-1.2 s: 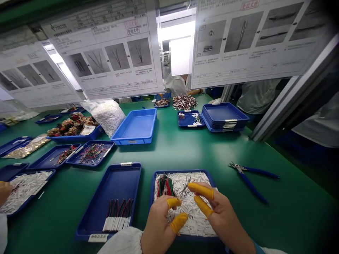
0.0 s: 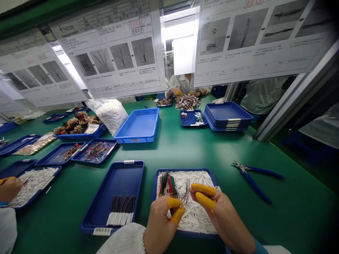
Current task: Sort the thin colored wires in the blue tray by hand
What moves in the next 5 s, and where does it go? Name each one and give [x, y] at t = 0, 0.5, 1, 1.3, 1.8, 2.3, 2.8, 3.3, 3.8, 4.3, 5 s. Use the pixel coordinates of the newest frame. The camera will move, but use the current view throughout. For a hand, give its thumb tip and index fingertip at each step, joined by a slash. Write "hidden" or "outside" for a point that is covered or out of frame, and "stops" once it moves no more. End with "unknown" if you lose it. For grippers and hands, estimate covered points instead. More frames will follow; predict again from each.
thin red, green and black wire set: [186, 193] [189, 198] [187, 197] [187, 198] [187, 201] [184, 199] [190, 203] [192, 205] [194, 209] [194, 210] [189, 202]
left hand: [182, 208]/[183, 209] [185, 211]/[185, 217] [184, 212]/[184, 216] [184, 213]/[185, 217] [184, 215]/[184, 220] [182, 212]/[182, 219] [188, 216]/[189, 222] [188, 218]/[187, 227] [194, 225]/[190, 237] [193, 226]/[192, 237] [188, 215]/[186, 223]
right hand: [196, 192]/[192, 186] [193, 194]/[195, 193] [188, 202]/[189, 187] [187, 202]/[185, 192] [190, 206]/[192, 187] [195, 194]/[191, 186] [195, 198]/[194, 197] [196, 192]/[195, 196] [196, 196]/[197, 198] [198, 197]/[196, 199] [207, 212]/[205, 217]

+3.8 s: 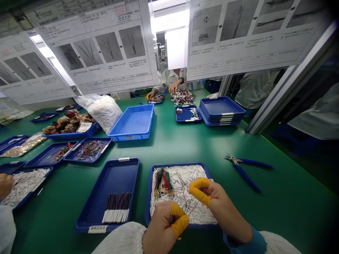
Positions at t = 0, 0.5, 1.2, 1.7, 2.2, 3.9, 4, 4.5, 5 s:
thin red, green and black wire set: [188, 202] [188, 204] [183, 195] [186, 194] [193, 194] [181, 189] [185, 184] [188, 190] [188, 190]
left hand: [188, 218]/[184, 229] [187, 218]/[186, 229] [182, 208]/[180, 216] unknown
right hand: [189, 190]/[191, 192] [192, 190]/[189, 193] [200, 204]/[199, 209] [207, 203]/[201, 205] [207, 207]/[200, 207] unknown

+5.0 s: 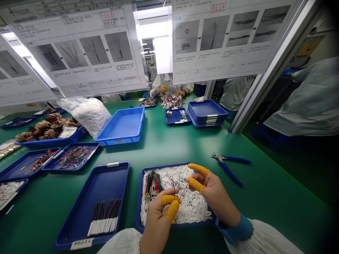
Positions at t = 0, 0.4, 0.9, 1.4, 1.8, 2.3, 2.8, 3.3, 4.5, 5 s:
thin red, green and black wire set: [177, 190] [183, 192] [184, 191] [180, 192] [184, 193] [184, 194] [185, 196] [186, 199] stops
left hand: [178, 202]/[180, 195] [179, 203]/[181, 197] [178, 205]/[182, 197] [180, 205]/[182, 200] [183, 209]/[187, 209] [183, 209]/[187, 208] [183, 211]/[188, 211] stops
right hand: [188, 179]/[188, 168] [196, 172]/[198, 162] [196, 174]/[198, 166] [194, 176]/[192, 169] [195, 175]/[194, 171] [194, 177]/[192, 172] [195, 175]/[191, 173] [193, 178]/[190, 176] [189, 187]/[190, 180] [187, 197]/[186, 192]

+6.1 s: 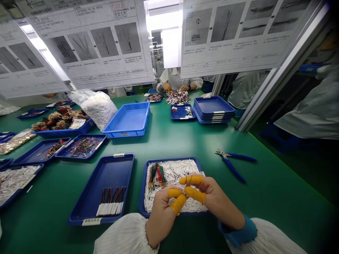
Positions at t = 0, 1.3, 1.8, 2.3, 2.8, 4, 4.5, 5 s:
thin red, green and black wire set: [184, 188] [183, 189] [179, 190] [185, 186] [187, 183] [191, 187] [186, 194] [141, 199]
left hand: [185, 198]/[189, 198] [188, 200]/[186, 203] [188, 200]/[183, 208] [185, 201]/[185, 208] [184, 201]/[181, 190] [192, 201]/[193, 202] [189, 202]/[188, 203] [137, 205]/[142, 203]
right hand: [183, 190]/[180, 187] [182, 189]/[185, 196] [182, 192]/[183, 195] [188, 187]/[194, 196] [197, 192]/[202, 191] [195, 196]/[198, 196] [193, 188]/[194, 196] [199, 192]/[191, 186]

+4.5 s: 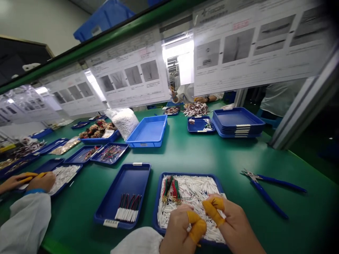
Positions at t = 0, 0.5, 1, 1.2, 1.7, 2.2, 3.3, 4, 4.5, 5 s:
thin red, green and black wire set: [202, 214] [155, 209] [119, 211] [116, 213] hidden hidden hidden hidden hidden hidden
thin red, green and black wire set: hidden hidden hidden hidden hidden hidden [183, 188] [191, 200] [190, 200] [194, 203]
left hand: [204, 223]/[204, 226] [151, 214]/[155, 213] [109, 219]/[112, 221] [109, 214]/[117, 202] [110, 213]/[116, 200] [173, 202]/[179, 205] [180, 200]/[180, 200] [193, 213]/[194, 210] [191, 211]/[194, 220] [200, 223]/[200, 229]
right hand: [209, 208]/[211, 218] [218, 216]/[209, 207] [214, 221]/[204, 212] [211, 222]/[201, 215] [200, 212]/[196, 208] [196, 202]/[186, 197] [209, 193]/[192, 185] [189, 203]/[189, 203] [201, 191]/[203, 195] [199, 195]/[200, 198]

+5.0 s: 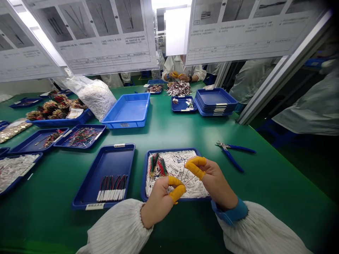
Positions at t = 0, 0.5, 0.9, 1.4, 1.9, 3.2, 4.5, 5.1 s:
thin red, green and black wire set: [182, 174] [185, 177] [180, 175] [176, 168] [177, 170] [175, 169] [177, 169] [180, 170]
left hand: [187, 189]/[186, 193] [186, 190]/[185, 199] [180, 182]/[182, 191] [177, 181]/[180, 186] [178, 181]/[181, 185] [177, 178]/[179, 176] [174, 181]/[178, 172] [176, 181]/[179, 181]
right hand: [187, 166]/[187, 168] [184, 167]/[183, 165] [192, 160]/[190, 159] [195, 173]/[182, 170] [192, 172]/[190, 175] [181, 177]/[178, 177] [184, 169]/[181, 161] [197, 156]/[196, 151]

